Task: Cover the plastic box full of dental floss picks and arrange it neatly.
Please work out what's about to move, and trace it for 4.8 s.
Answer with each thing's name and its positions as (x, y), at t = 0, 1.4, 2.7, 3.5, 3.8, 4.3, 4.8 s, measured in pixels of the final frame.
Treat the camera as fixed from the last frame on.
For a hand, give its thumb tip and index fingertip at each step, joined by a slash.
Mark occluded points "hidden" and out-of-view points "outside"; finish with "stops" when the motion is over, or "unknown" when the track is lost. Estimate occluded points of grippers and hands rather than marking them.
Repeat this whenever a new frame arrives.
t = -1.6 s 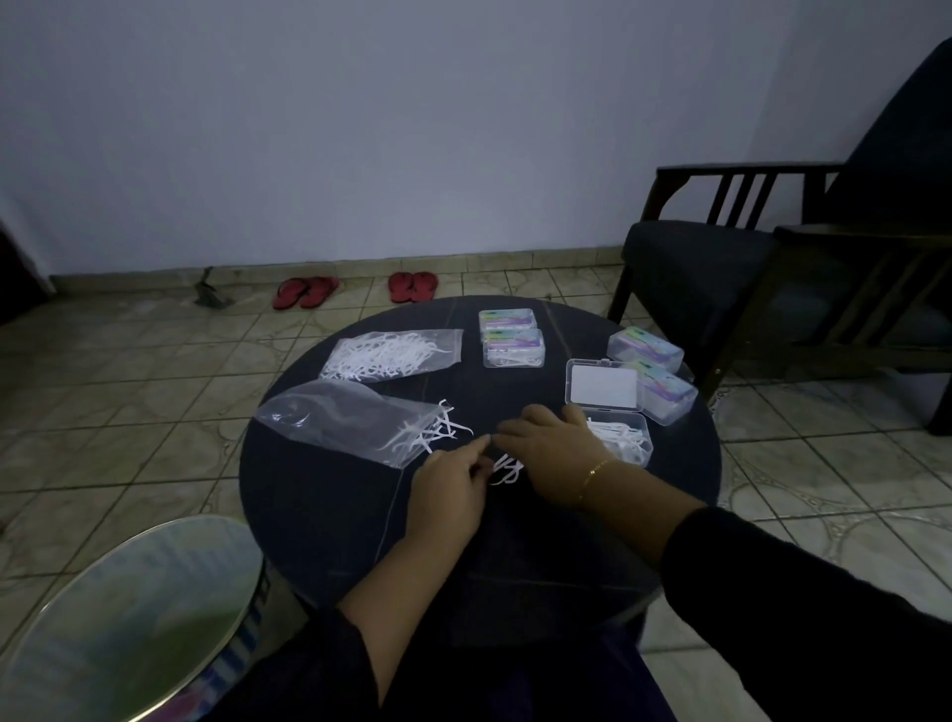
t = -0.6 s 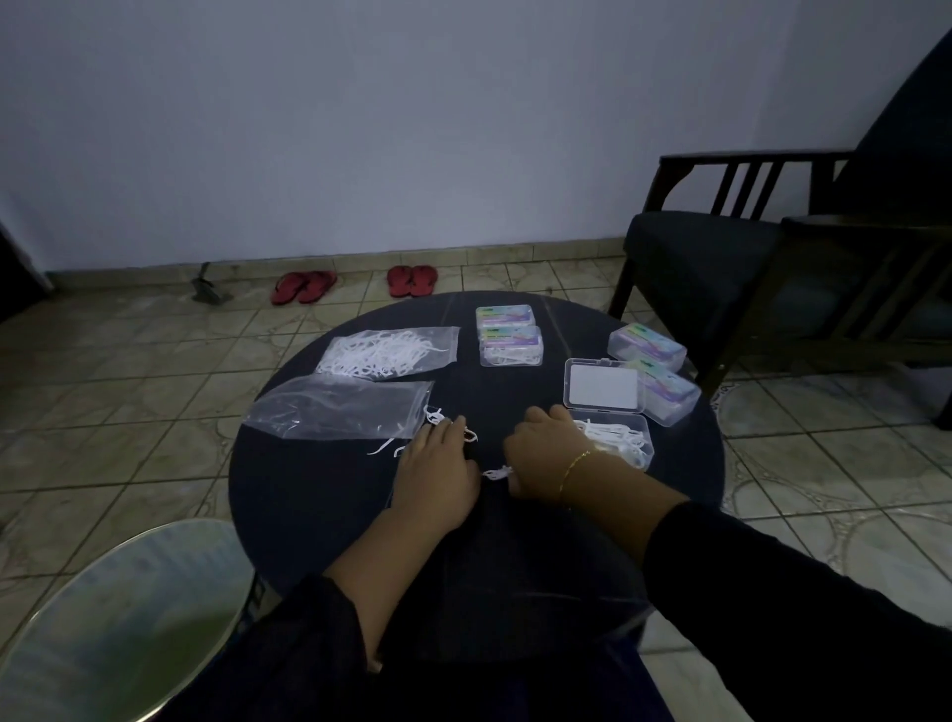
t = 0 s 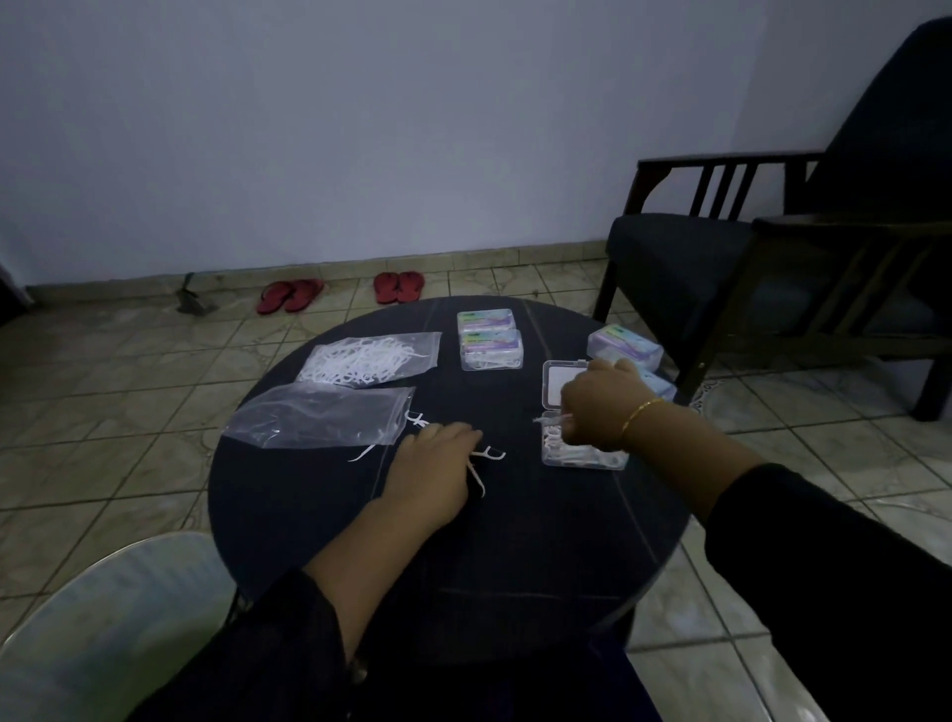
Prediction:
small bunch of white floss picks: (479, 460) (468, 481) (591, 415) hidden hidden hidden hidden
white floss pick: (363, 453) (363, 453) (363, 453) (363, 453) (363, 453) (408, 440) (433, 475)
white floss pick: (416, 420) (416, 420) (416, 420) (416, 420) (416, 420) (422, 428) (432, 432)
left hand: (454, 458)/(482, 413) (444, 476)/(461, 443) (566, 408)/(579, 402) (514, 437)/(532, 420) (427, 470)/(440, 449) (408, 468)/(397, 435) (407, 471)/(424, 457)
right hand: (555, 422)/(570, 410) (483, 485)/(495, 463) (600, 407)/(603, 399) (535, 395)/(529, 390) (455, 432)/(452, 421) (423, 457)/(436, 444) (453, 438)/(460, 434)

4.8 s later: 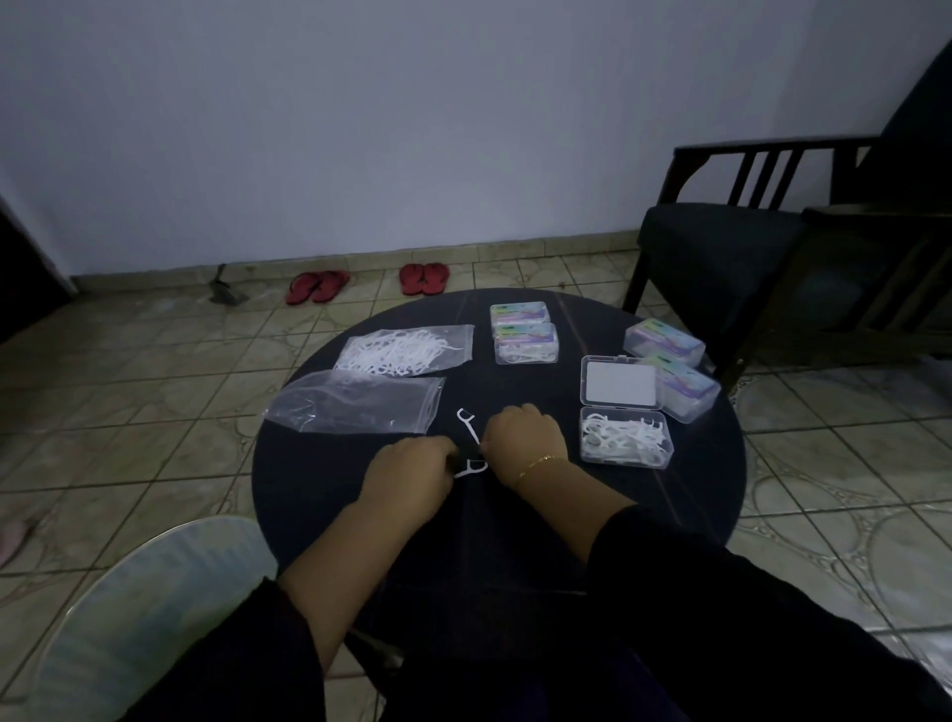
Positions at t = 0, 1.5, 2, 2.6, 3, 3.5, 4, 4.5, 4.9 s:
clear plastic floss box with pastel label: (623, 414) (623, 414) (631, 413) (579, 414) (574, 432) (577, 424) (595, 371) (572, 326) (574, 328)
white floss pick: (470, 469) (588, 413) hidden hidden hidden hidden hidden hidden hidden
white floss pick: (469, 426) (636, 420) hidden hidden hidden hidden hidden hidden hidden
left hand: (444, 464)/(461, 450) (568, 410)/(583, 400) (600, 419)/(598, 388) (574, 445)/(523, 393) (573, 441)/(513, 380) (565, 435)/(541, 386) (552, 366)/(547, 322) (532, 331)/(521, 308) (550, 333)/(536, 313)
right hand: (490, 432)/(495, 428) (643, 414)/(652, 406) (663, 402)/(661, 413) (591, 423)/(601, 392) (607, 409)/(596, 397) (583, 432)/(585, 417) (576, 382)/(608, 366) (570, 342)/(582, 314) (574, 357)/(588, 324)

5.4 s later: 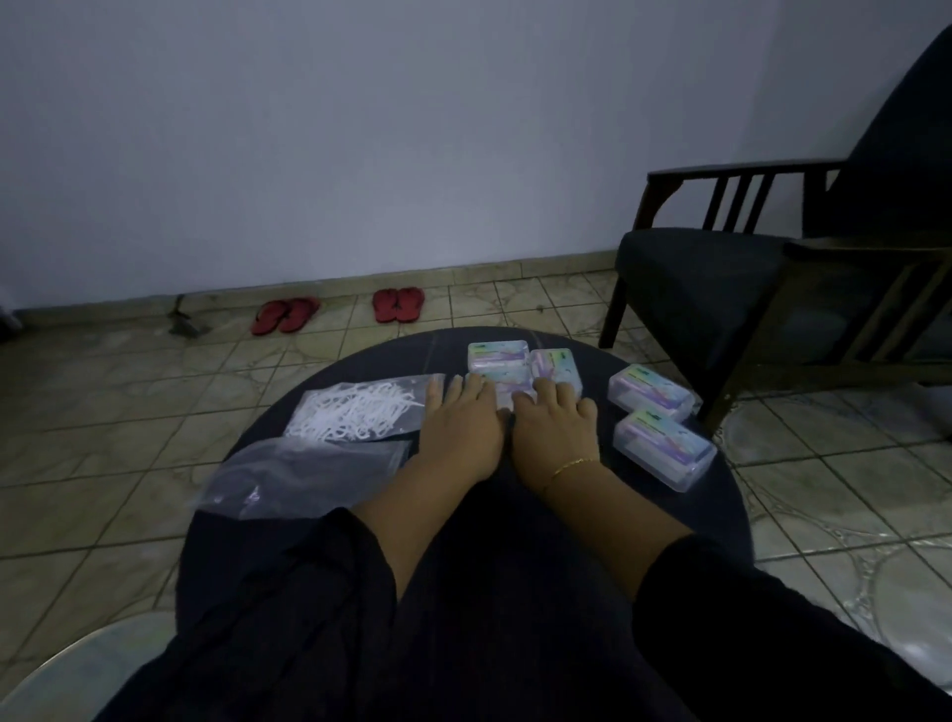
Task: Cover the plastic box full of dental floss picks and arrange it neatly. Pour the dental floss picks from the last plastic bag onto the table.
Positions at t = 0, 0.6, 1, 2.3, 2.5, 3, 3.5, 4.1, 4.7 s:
clear zip bag of floss picks: (361, 409) (372, 407) (377, 388) (362, 486) (364, 488) (359, 486) (387, 486) (399, 482) (407, 474)
left hand: (502, 403)/(486, 368) (360, 416)/(344, 389) (367, 396)/(336, 378) (443, 473)/(449, 473) (466, 455)/(456, 497) (444, 462)/(440, 493) (418, 441)/(394, 461) (432, 533)/(410, 414) (429, 503)/(415, 420)
right hand: (507, 423)/(517, 392) (421, 400)/(422, 406) (417, 382)/(419, 382) (469, 493)/(458, 485) (458, 490)/(443, 491) (453, 483)/(452, 486) (496, 472)/(482, 469) (445, 440)/(441, 456) (495, 454)/(472, 450)

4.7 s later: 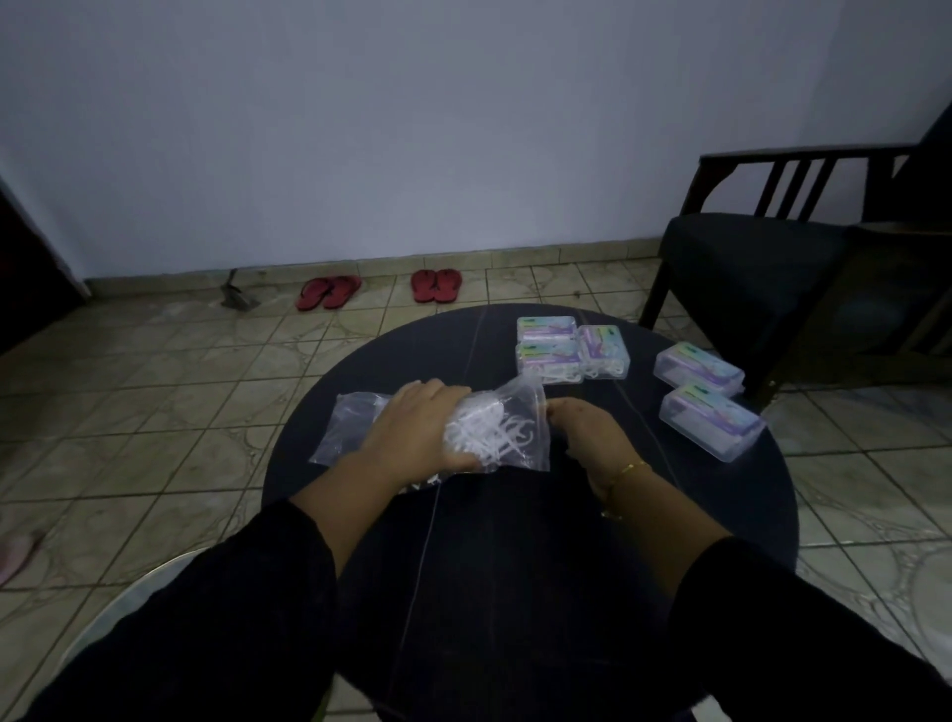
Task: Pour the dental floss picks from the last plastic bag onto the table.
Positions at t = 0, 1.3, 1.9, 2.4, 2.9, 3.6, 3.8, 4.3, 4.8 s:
clear zip bag of floss picks: (464, 430) (460, 391) (467, 386) (456, 379) (465, 383) (467, 371) (471, 368) (471, 359) (470, 357)
pile of white floss picks: hidden hidden (546, 446) (544, 457) (551, 478) (561, 490) (565, 492) (560, 481) (561, 482)
left hand: (485, 457)/(472, 382) (446, 435)/(492, 340) (441, 416)/(498, 334) (435, 395)/(491, 326) (439, 387)/(502, 326) (455, 387)/(526, 311) (461, 373)/(519, 319) (452, 354)/(517, 318) (460, 369)/(519, 310)
right hand: (548, 416)/(526, 411) (552, 453)/(542, 433) (558, 441)/(562, 445) (546, 443)/(548, 448) (525, 447)/(541, 461) (549, 441)/(541, 442) (539, 449)/(542, 407) (559, 445)/(552, 424) (541, 453)/(555, 406)

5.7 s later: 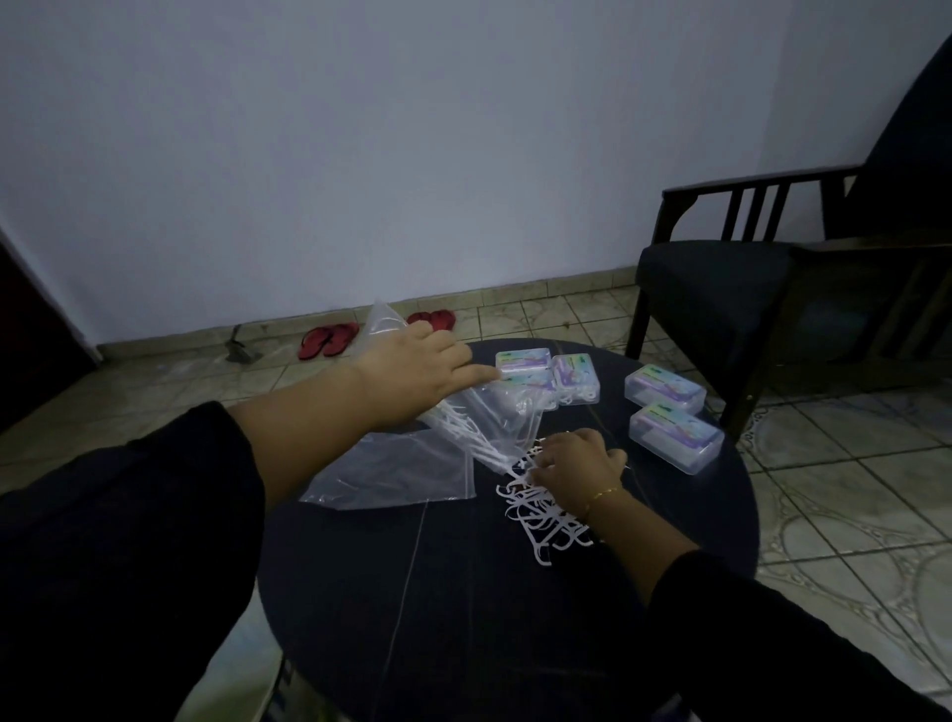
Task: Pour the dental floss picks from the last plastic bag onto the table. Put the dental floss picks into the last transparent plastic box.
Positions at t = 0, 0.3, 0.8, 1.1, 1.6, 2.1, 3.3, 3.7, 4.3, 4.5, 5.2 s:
clear zip bag of floss picks: (448, 399) (447, 392) (453, 393) (455, 394) (450, 402) (446, 401) (432, 403) (412, 461) (400, 464) stops
clear plastic floss box with pastel label: (675, 438) (675, 438) (675, 438) (675, 438) (675, 438) (675, 438) (675, 438) (675, 438) (675, 438) (675, 438) (644, 452)
left hand: (435, 386)/(513, 353) (436, 373)/(512, 348) (443, 375)/(529, 355) (443, 393)/(532, 357) (437, 384)/(524, 354) (435, 376)/(517, 340) (418, 398)/(483, 329) (397, 471)/(430, 400) (461, 485)/(472, 386) (504, 470)/(525, 382) (641, 487)/(610, 394)
right hand: (528, 465)/(527, 466) (493, 481)/(500, 439) (500, 477)/(511, 455) (498, 463)/(510, 468) (499, 476)/(511, 442) (512, 488)/(504, 465) (515, 455)/(521, 464) (517, 477)/(533, 456) (512, 460)/(535, 416) (553, 445)/(569, 408) (643, 472)/(632, 452)

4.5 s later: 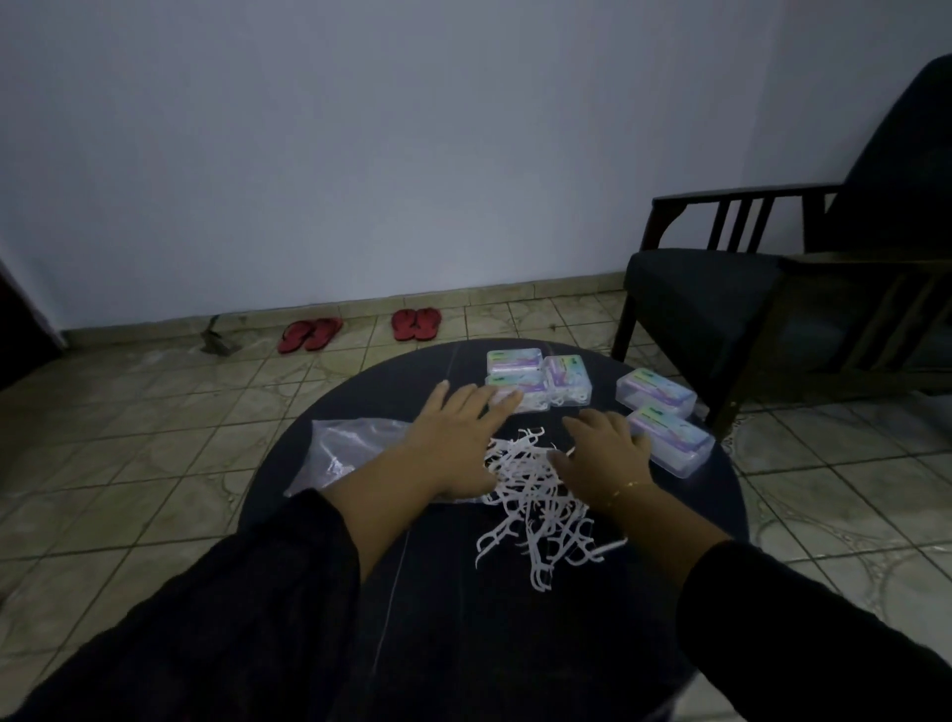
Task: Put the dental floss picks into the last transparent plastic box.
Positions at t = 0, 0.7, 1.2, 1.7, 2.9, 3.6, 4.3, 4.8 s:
clear plastic floss box with pastel label: (672, 441) (637, 455) (642, 450) (635, 453) (650, 448) stops
few white floss picks: hidden hidden hidden hidden hidden (519, 535) (517, 542) (512, 511)
few white floss picks: hidden hidden hidden hidden hidden (562, 526) (562, 539) (598, 483)
left hand: (498, 471)/(521, 381) (633, 490)/(604, 396) (629, 468)/(591, 391) (639, 482)/(580, 404) (571, 554)/(525, 529) (518, 537)/(496, 521) (487, 530)/(481, 530) (509, 502)/(506, 510)
right hand: (547, 446)/(563, 409) (636, 475)/(625, 455) (633, 482)/(621, 444) (631, 471)/(623, 437) (587, 550)/(562, 494) (566, 529)/(548, 494) (572, 524)/(570, 510) (610, 476)/(602, 476)

